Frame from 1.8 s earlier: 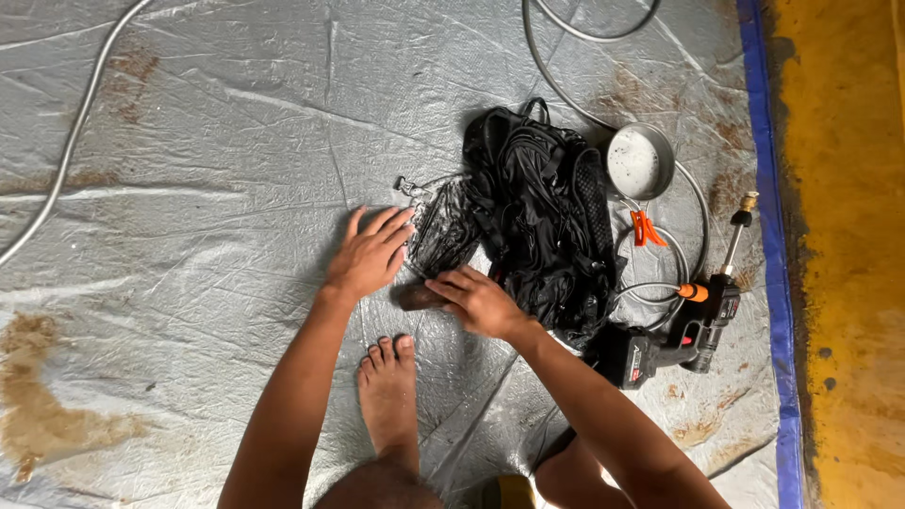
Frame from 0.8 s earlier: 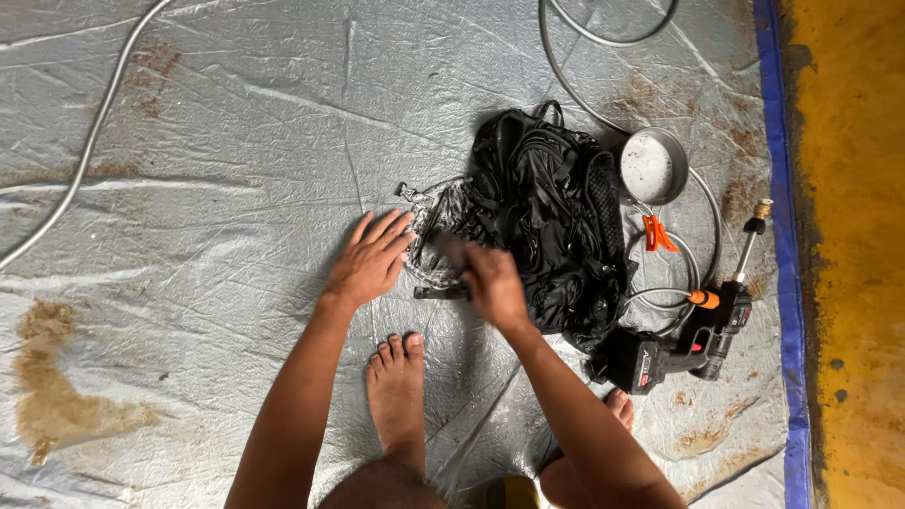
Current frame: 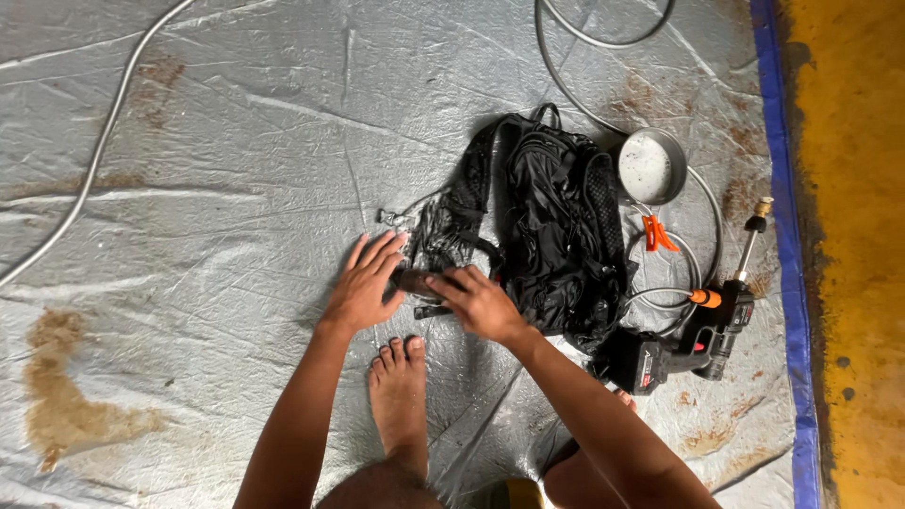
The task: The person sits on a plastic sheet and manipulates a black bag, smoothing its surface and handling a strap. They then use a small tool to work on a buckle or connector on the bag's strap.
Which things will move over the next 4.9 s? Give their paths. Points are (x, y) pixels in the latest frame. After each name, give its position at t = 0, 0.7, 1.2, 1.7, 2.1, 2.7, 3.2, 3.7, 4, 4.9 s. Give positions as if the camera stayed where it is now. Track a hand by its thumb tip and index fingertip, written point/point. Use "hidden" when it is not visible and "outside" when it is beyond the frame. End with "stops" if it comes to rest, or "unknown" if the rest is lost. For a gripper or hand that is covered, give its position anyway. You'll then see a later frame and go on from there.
brown scrub brush: (421, 283) (454, 257) (458, 239) (433, 304) (429, 315) (434, 306) (451, 267) (421, 293) (422, 287) (425, 232)
left hand: (404, 293)/(400, 260) (410, 278)/(422, 250) (421, 292)/(418, 237) (404, 305)/(417, 239) (401, 303)/(416, 239) (404, 303)/(413, 267) (402, 285)/(396, 285) (392, 288)/(385, 285) (391, 289)/(386, 286) (397, 298)/(418, 271)
right hand: (441, 300)/(430, 282) (459, 284)/(466, 250) (463, 266)/(467, 233) (449, 315)/(434, 298) (448, 328)/(425, 310) (452, 320)/(437, 305) (462, 286)/(456, 264) (443, 301)/(421, 290) (445, 299)/(423, 283) (439, 248)/(425, 228)

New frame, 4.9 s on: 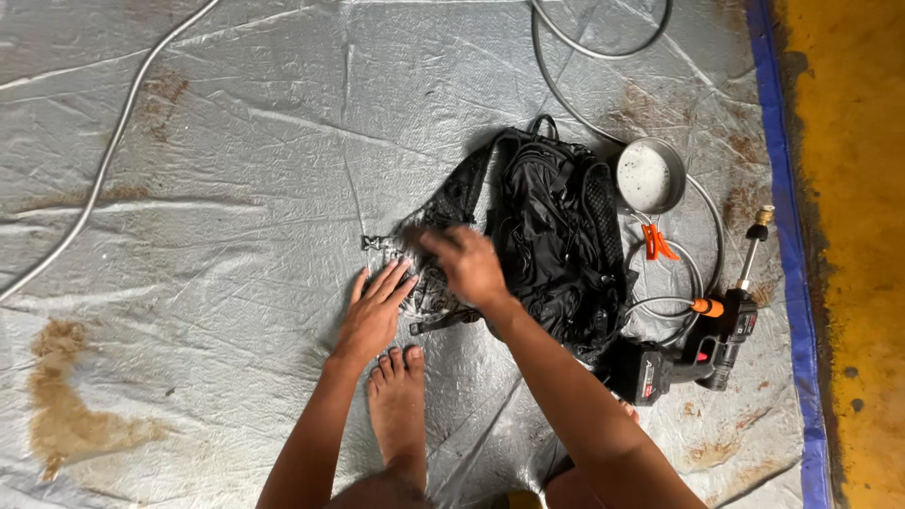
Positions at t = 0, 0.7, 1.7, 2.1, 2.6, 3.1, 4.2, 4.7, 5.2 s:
brown scrub brush: (423, 240) (418, 255) (436, 284) (479, 236) (475, 220) (457, 227) (434, 232) (426, 240) (441, 223)
left hand: (396, 306)/(417, 278) (385, 312)/(389, 277) (409, 309)/(395, 263) (446, 302)/(452, 255) (449, 309)/(445, 268) (449, 307)/(445, 270) (443, 298)/(448, 268) stops
right hand: (437, 256)/(423, 236) (436, 282)/(422, 262) (453, 308)/(442, 290) (473, 256)/(487, 234) (460, 237)/(478, 215) (454, 253)/(461, 223) (444, 257)/(430, 232) (439, 261)/(423, 247) (447, 251)/(433, 231)

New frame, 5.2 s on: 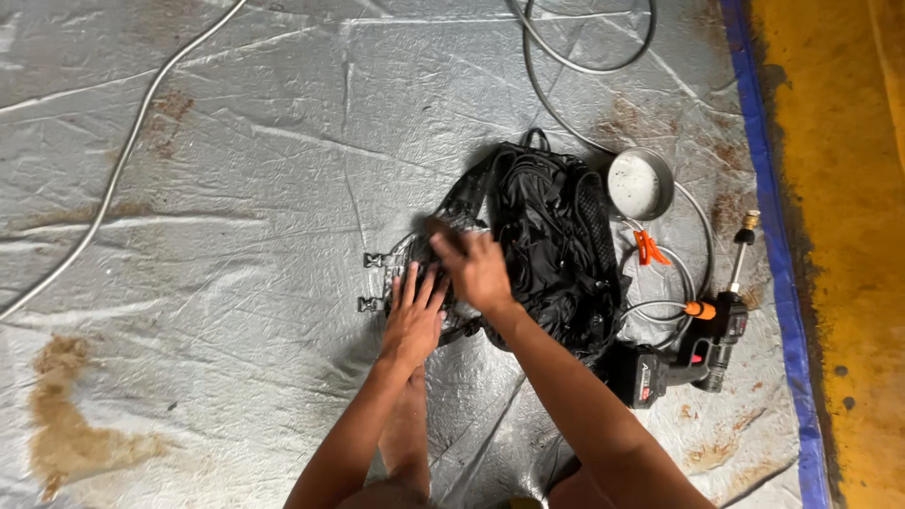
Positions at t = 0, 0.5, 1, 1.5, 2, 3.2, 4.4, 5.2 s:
brown scrub brush: (440, 235) (508, 250) (625, 196) (614, 189) (628, 184) (424, 276) (431, 275) (435, 278)
left hand: (443, 313)/(449, 276) (449, 306)/(463, 276) (475, 304)/(488, 277) (441, 284)/(445, 270) (441, 278)/(452, 265) (422, 292)/(415, 258) (417, 262)/(424, 258) (426, 313)/(413, 299)
right hand: (446, 262)/(433, 243) (510, 275)/(511, 245) (618, 221)/(632, 213) (604, 204)/(626, 198) (615, 196)/(642, 187) (454, 279)/(457, 271) (424, 297)/(419, 274) (438, 292)/(428, 274)

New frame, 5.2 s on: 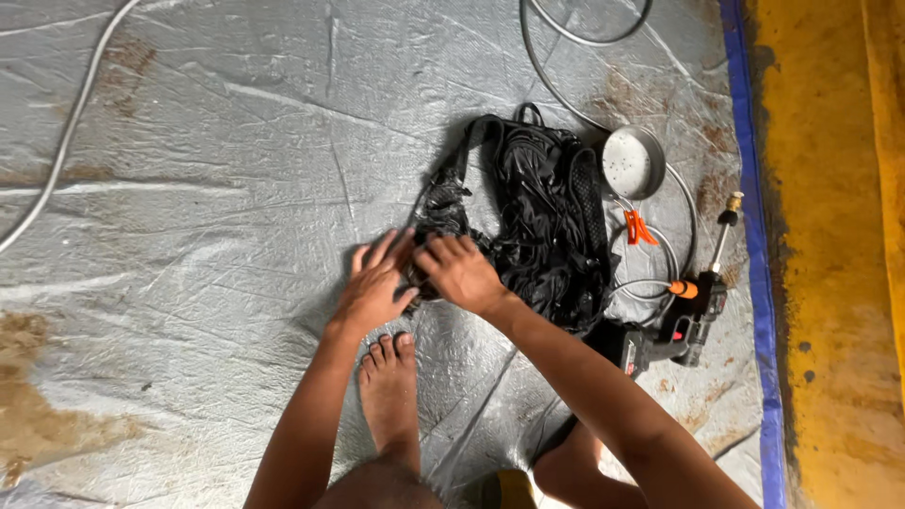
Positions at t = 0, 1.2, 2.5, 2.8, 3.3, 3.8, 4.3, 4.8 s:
black backpack: (529, 226) (530, 226) (528, 223) (528, 225) (530, 227) (530, 227) (528, 228) (557, 236)
brown scrub brush: (426, 257) (428, 256) (423, 270) (428, 280) (431, 270) (439, 244) (430, 267) (480, 273)
left hand: (416, 294)/(402, 278) (427, 307)/(414, 233) (434, 315)/(421, 234) (432, 314)/(420, 232) (431, 315)/(422, 233) (431, 310)/(422, 234) (431, 308)/(420, 234) (415, 277)/(436, 214)
right hand: (429, 272)/(418, 254) (428, 281)/(424, 268) (432, 301)/(416, 266) (436, 305)/(421, 279) (437, 301)/(410, 267) (421, 282)/(411, 272) (424, 290)/(412, 277) (480, 306)/(461, 286)

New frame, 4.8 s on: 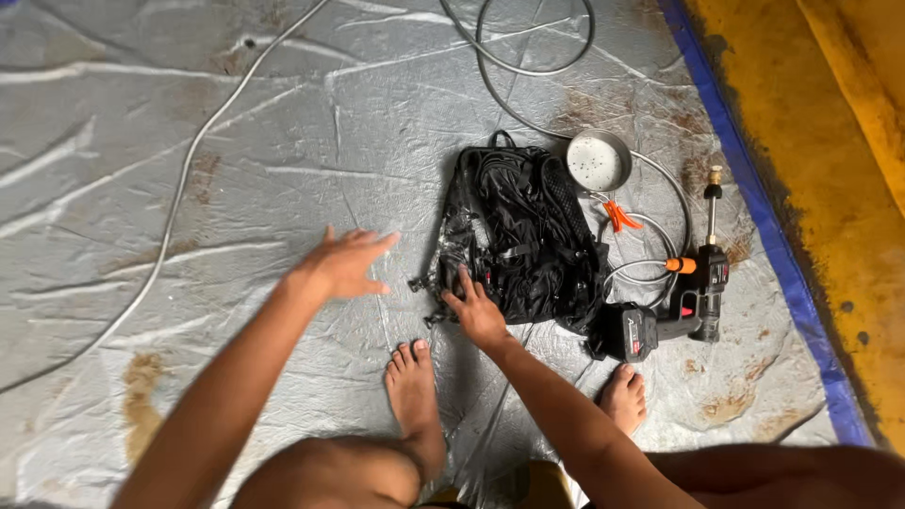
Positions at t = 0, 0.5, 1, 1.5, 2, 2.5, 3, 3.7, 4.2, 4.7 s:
brown scrub brush: (457, 283) (468, 282) (500, 284) (479, 289) (473, 294) (485, 299) (481, 297) (482, 287) (494, 304) (490, 278)
left hand: (387, 291)/(398, 238) (472, 249)/(446, 279) (465, 256)/(474, 257) (449, 256)/(449, 254) (452, 262)/(444, 259) (466, 255)/(457, 250) (465, 273)/(460, 265) (466, 265)/(468, 261) (480, 280)/(464, 273) (471, 272)/(470, 261)
right hand: (462, 311)/(443, 297) (462, 309)/(462, 303) (504, 302)/(511, 281) (487, 312)/(489, 292) (475, 312)/(480, 289) (481, 304)/(486, 288) (474, 302)/(482, 285) (479, 289)/(486, 271) (498, 280)/(488, 290) (489, 295)/(487, 282)

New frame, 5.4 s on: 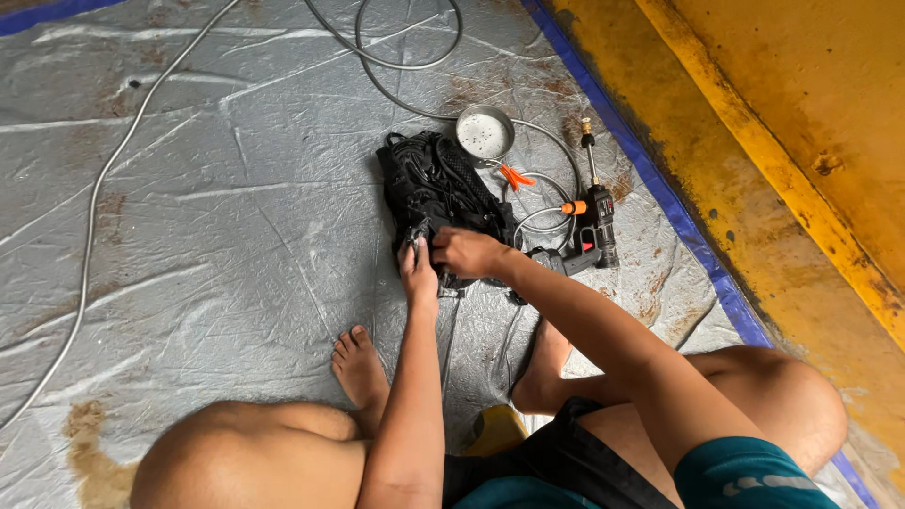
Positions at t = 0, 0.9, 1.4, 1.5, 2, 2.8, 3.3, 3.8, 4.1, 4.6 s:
black backpack: (441, 205) (440, 202) (443, 205) (442, 204) (439, 208) (446, 212) (439, 216) (436, 224) stops
brown scrub brush: (434, 246) (438, 240) (440, 244) (435, 247) (438, 241) (440, 244) (411, 246) (397, 268) (415, 250) (377, 218)
left hand: (420, 235)/(417, 236) (423, 239)/(423, 235) (426, 242)/(429, 237) (426, 242)/(430, 237) (423, 249)/(426, 243) (405, 238)/(409, 238) (371, 263)/(381, 255) (375, 264)/(358, 287) (346, 279)/(320, 257) (371, 267)/(370, 265)
right hand: (441, 277)/(440, 267) (438, 265)/(440, 254) (430, 246)/(433, 246) (427, 252)/(429, 252) (436, 257)/(436, 252) (435, 264)/(434, 249) (423, 254)/(432, 249) (391, 287)/(407, 268) (398, 251)/(425, 221) (361, 220)/(384, 199)

